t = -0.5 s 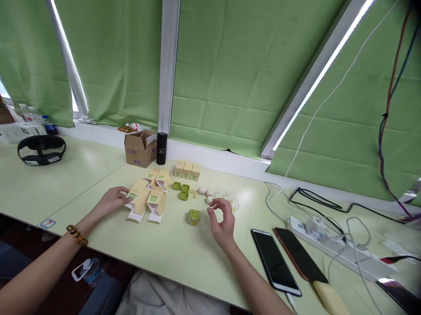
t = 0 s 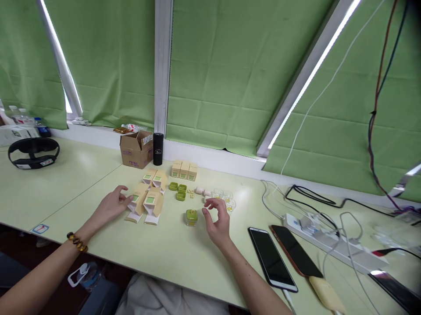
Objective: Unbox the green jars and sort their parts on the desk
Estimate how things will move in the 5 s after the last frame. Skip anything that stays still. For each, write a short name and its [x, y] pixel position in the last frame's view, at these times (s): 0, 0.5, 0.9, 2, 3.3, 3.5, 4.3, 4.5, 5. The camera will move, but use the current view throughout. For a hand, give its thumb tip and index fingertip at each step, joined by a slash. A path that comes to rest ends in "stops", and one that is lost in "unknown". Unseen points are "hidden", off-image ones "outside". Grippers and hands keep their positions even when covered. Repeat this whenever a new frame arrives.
green square jar lid: [191, 214] [191, 214] [191, 214] [195, 202] [210, 195] [209, 196] [198, 204] [197, 204] [189, 197]
clear square jar base: [191, 220] [191, 220] [191, 220] [195, 208] [210, 204] [209, 204] [200, 210] [200, 210] [204, 206]
pale pink inner pot: hidden hidden hidden hidden [210, 201] [209, 202] [200, 201] [198, 201] [193, 201]
left hand: [134, 197]/[129, 191] [151, 209]/[159, 203] [163, 212]/[170, 201] [192, 199]/[192, 195] [191, 200]/[193, 199] [191, 200]/[193, 200] [193, 202]/[197, 201] [191, 201]/[194, 201] [186, 192]/[186, 196]
right hand: [206, 208]/[206, 202] [206, 208]/[205, 202] [206, 212]/[202, 203] [199, 212]/[197, 202] [217, 201]/[208, 201] [215, 202]/[208, 201] [197, 213]/[202, 199] [195, 212]/[203, 198] [199, 210]/[208, 196]

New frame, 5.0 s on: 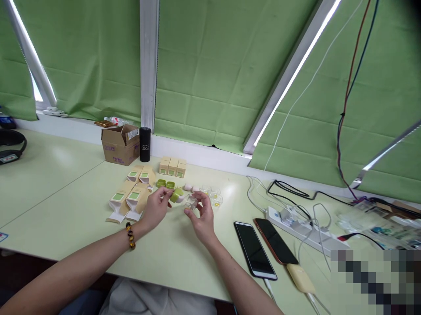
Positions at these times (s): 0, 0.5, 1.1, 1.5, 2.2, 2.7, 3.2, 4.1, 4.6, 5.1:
green square jar lid: [176, 195] [170, 192] [171, 193] [171, 193] [172, 194] [176, 199] [183, 205] [190, 202] [188, 201] [186, 202]
clear square jar base: [191, 204] [199, 198] [208, 197] [207, 198] stops
left hand: [173, 190]/[173, 194] [171, 187]/[169, 192] [171, 187]/[171, 192] [173, 187]/[171, 193] [173, 189]/[172, 194] [182, 197]/[180, 200] [188, 207]/[189, 210] [179, 207]/[188, 198] stops
right hand: [186, 207]/[195, 193] [198, 201]/[203, 191] [212, 200]/[208, 200] [213, 201]/[209, 201] [214, 201]/[208, 194] [181, 209]/[187, 193] [181, 211]/[187, 198] [185, 208]/[187, 200] [186, 203]/[185, 195] [185, 203]/[182, 196]

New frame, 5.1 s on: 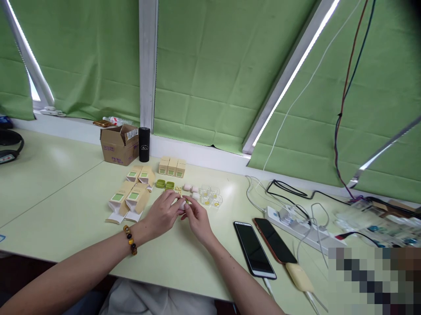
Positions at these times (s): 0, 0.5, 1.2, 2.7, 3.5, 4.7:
green square jar lid: [186, 202] [187, 205] hidden [174, 216] stops
pale pink inner pot: [182, 206] [182, 207] [183, 205] [173, 189] [182, 206] [184, 191]
left hand: [180, 208]/[187, 200] [181, 208]/[187, 205] [181, 207]/[187, 204] [170, 188]/[174, 184] [185, 209]/[181, 196] [171, 193]/[173, 191]
right hand: [185, 203]/[181, 196] [185, 206]/[180, 198] [187, 201]/[179, 195] [182, 223]/[177, 211] [181, 210]/[183, 201] [191, 196]/[186, 191]

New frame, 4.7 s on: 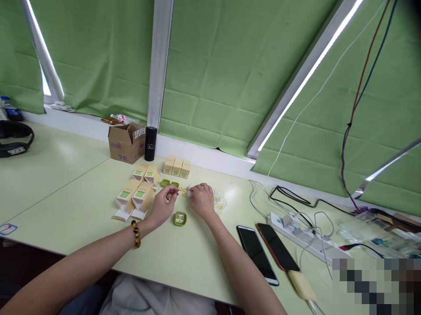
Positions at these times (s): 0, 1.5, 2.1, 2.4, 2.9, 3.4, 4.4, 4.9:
green square jar lid: [180, 219] [181, 211] [184, 205] [186, 206] [188, 204] [190, 203] [188, 203] [191, 200]
small yellow plastic loop: [180, 218] hidden hidden [191, 206] hidden hidden hidden hidden
left hand: [177, 194]/[178, 191] [182, 206]/[181, 205] [186, 201]/[181, 205] [187, 210]/[186, 212] [186, 207]/[190, 199] [183, 202]/[186, 200] [182, 201]/[184, 206] [183, 202]/[186, 195]
right hand: [195, 197]/[190, 192] [189, 214]/[185, 202] [182, 213]/[186, 200] [183, 213]/[186, 199] [185, 208]/[187, 197] [184, 207]/[190, 194] [185, 208]/[187, 196] [188, 205]/[193, 192]

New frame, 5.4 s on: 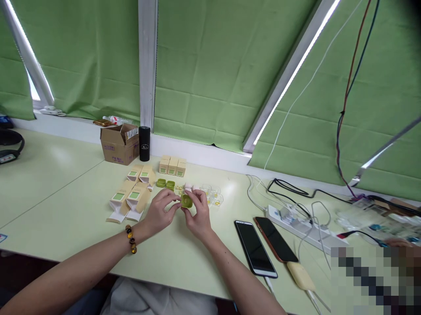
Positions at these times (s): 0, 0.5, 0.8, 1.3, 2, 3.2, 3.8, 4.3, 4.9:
green square jar lid: [187, 201] [183, 202] [182, 200] [182, 202] [182, 204] [183, 201] [179, 196] [168, 183] [167, 183]
small yellow plastic loop: hidden hidden [183, 200] [183, 202] [183, 205] [183, 203] [183, 201] [180, 192] [176, 192]
left hand: [179, 202]/[182, 201] [178, 199]/[180, 197] [180, 204]/[184, 190] [179, 206]/[183, 195] [179, 206]/[184, 199] [180, 205]/[181, 196] [178, 200]/[177, 191] [170, 187]/[167, 179] [167, 183]/[165, 180]
right hand: [186, 205]/[185, 191] [185, 207]/[183, 193] [185, 207]/[187, 193] [188, 206]/[183, 196] [190, 203]/[183, 202] [190, 203]/[184, 205] [189, 204]/[184, 206] [187, 193]/[185, 195] [180, 191]/[178, 193]

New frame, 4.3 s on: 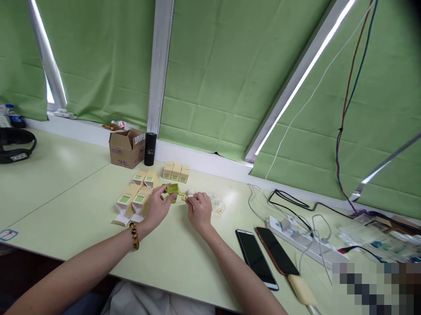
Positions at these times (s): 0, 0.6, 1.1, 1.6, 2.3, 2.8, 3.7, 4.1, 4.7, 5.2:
green square jar lid: [173, 188] [172, 188] [174, 190] [173, 188] [163, 193] [165, 196] [165, 195] [165, 195] hidden hidden
left hand: [175, 193]/[171, 185] [172, 188]/[170, 185] [171, 186]/[173, 194] [170, 186]/[170, 191] [155, 193]/[157, 198] [157, 195]/[158, 200] [160, 185]/[169, 184] [164, 182]/[171, 181] [177, 177]/[184, 172] [180, 178]/[185, 175]
right hand: [191, 199]/[188, 201] [182, 197]/[180, 199] [181, 220]/[177, 219] [180, 220]/[176, 218] [179, 220]/[175, 218] [180, 220]/[175, 218] [172, 215]/[173, 202] [175, 218]/[175, 217] stops

